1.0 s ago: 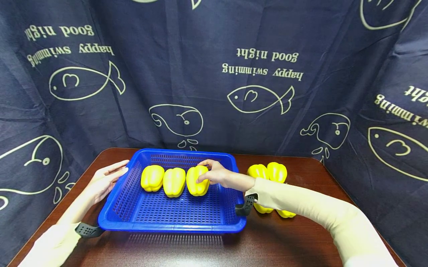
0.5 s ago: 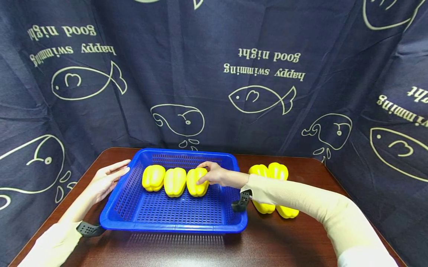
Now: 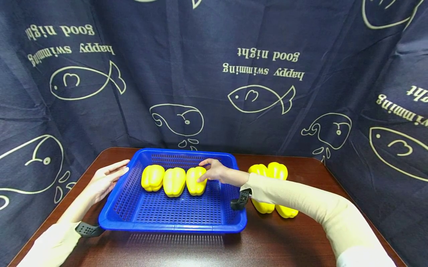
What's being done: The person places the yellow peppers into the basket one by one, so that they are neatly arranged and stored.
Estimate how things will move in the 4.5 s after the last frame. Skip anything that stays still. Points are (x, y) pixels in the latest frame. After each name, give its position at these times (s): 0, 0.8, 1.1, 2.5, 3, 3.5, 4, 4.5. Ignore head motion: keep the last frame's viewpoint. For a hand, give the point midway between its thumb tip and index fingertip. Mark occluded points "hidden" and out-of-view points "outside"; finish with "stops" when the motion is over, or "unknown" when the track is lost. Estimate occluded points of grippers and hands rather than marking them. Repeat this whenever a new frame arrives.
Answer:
yellow bell pepper: (287, 211) (287, 211) (287, 211) (287, 211) (289, 202) stops
right hand: (198, 174) (213, 160) (226, 158) (288, 178) (291, 188) (291, 193) (291, 195) (293, 197)

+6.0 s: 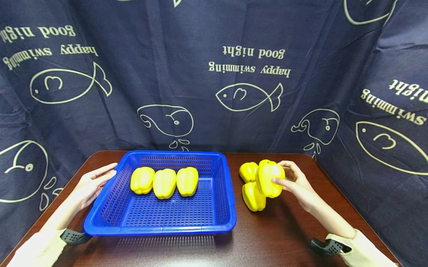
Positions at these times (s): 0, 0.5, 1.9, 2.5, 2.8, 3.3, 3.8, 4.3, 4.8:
yellow bell pepper: (271, 179) (250, 176) (172, 187) (158, 198) (150, 201) (143, 203) (140, 203) (134, 207) (134, 208)
right hand: (276, 174) (255, 169) (175, 178) (159, 189) (150, 191) (142, 194) (140, 195) (139, 197) (143, 190)

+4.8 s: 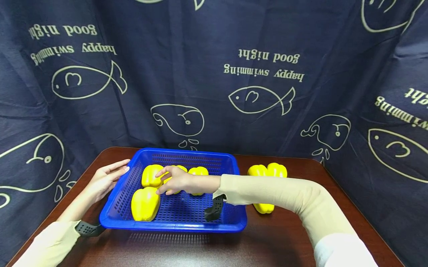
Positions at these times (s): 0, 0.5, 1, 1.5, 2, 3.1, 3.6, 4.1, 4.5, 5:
yellow bell pepper: (264, 207) (264, 207) (264, 207) (264, 207) (264, 207) (264, 207) (272, 197) stops
right hand: (156, 187) (172, 178) (193, 168) (218, 162) (245, 161) (269, 183) (267, 189) (268, 192) stops

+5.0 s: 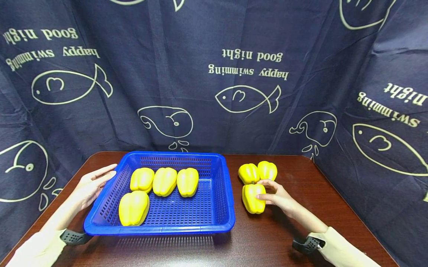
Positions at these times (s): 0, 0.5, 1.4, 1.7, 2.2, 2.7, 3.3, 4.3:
yellow bell pepper: (254, 199) (255, 195) (246, 180) (234, 178) (209, 183) (190, 187) (173, 194) (162, 205)
right hand: (258, 192) (260, 187) (250, 171) (239, 170) (214, 173) (194, 178) (175, 184) (163, 197)

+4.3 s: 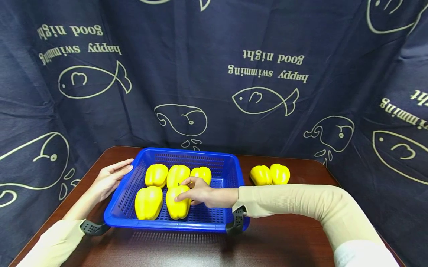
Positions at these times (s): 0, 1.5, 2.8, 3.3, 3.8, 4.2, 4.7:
right hand: (179, 194) (180, 196) (213, 174) (233, 168) (252, 168) (266, 169) (277, 167)

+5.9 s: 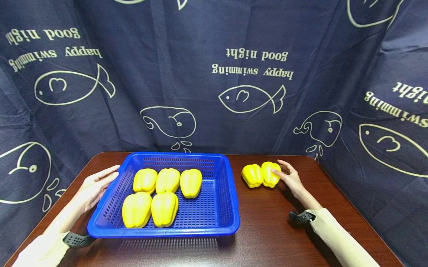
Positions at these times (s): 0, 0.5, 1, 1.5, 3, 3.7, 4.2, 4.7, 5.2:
yellow bell pepper: (271, 174) (271, 175) (272, 175) (276, 177) (261, 175) (234, 178) (214, 187) (198, 195) (191, 198)
right hand: (278, 166) (275, 169) (277, 171) (280, 173) (266, 169) (241, 172) (220, 180) (203, 187) (196, 191)

